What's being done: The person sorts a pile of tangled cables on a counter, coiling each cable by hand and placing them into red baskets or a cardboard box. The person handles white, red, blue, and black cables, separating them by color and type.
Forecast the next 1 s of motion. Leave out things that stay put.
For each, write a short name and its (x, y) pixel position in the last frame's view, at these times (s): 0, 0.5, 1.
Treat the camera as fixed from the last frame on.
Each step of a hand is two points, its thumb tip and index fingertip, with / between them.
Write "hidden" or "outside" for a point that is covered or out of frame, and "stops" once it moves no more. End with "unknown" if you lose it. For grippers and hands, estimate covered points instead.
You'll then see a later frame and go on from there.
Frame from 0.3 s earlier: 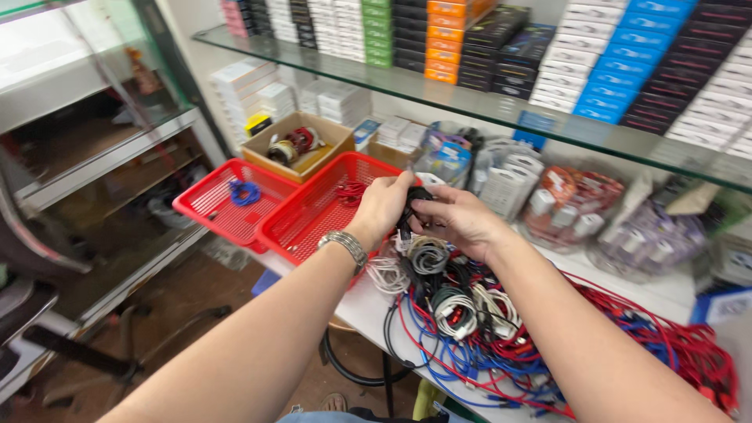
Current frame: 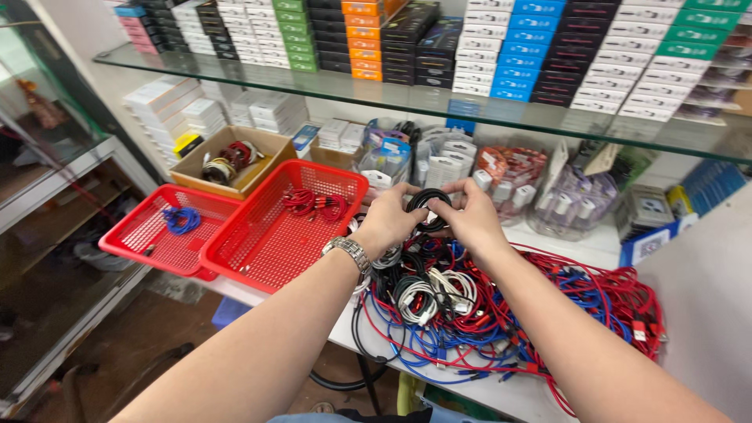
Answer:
coiled black cable: (429, 208) (373, 196) (258, 149)
left hand: (426, 211)/(418, 195) (365, 184)/(358, 181) (225, 166)/(232, 166)
right hand: (430, 201)/(440, 194) (383, 196)/(383, 190) (266, 150)/(272, 143)

